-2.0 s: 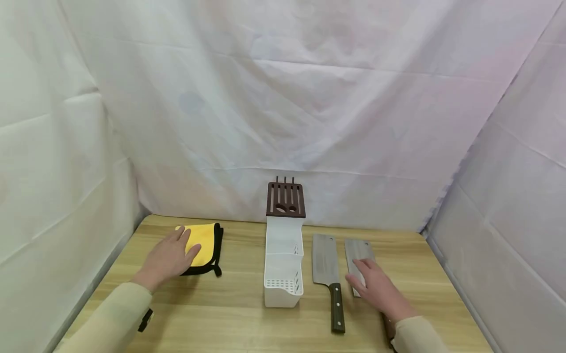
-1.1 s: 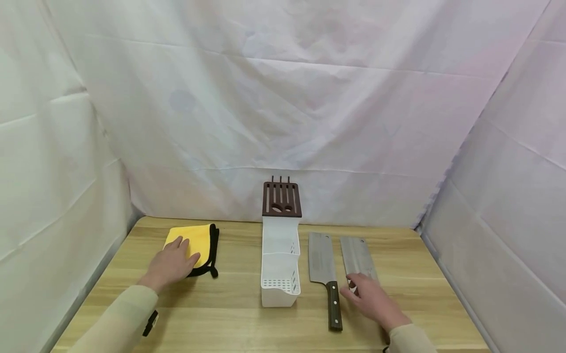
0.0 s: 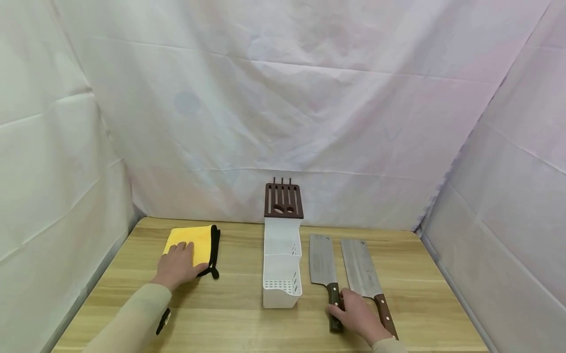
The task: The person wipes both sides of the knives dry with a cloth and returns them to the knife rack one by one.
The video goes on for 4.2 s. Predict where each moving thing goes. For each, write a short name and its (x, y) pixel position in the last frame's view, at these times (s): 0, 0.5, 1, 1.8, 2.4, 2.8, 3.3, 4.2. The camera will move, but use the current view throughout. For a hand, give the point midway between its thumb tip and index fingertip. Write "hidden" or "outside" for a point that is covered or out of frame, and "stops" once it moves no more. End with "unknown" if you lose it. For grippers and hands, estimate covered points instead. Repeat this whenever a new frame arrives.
yellow cloth with black trim: (190, 249) (190, 249) (191, 251) (196, 253) (198, 253) (202, 247) (209, 228) (234, 202)
cleaver with dark green-brown handle: (325, 275) (325, 275) (325, 274) (325, 266) (326, 258) (328, 246) (333, 235) (307, 230)
left hand: (197, 257) (198, 262) (199, 264) (202, 267) (202, 268) (198, 257) (200, 241) (228, 216)
right hand: (334, 309) (333, 310) (336, 310) (332, 297) (333, 282) (339, 273) (344, 263) (322, 260)

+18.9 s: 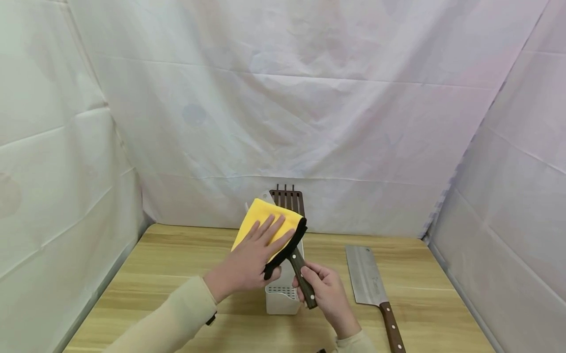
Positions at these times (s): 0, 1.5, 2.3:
yellow cloth with black trim: (267, 231) (273, 243) (265, 231)
left hand: (287, 250) (299, 258) (290, 237)

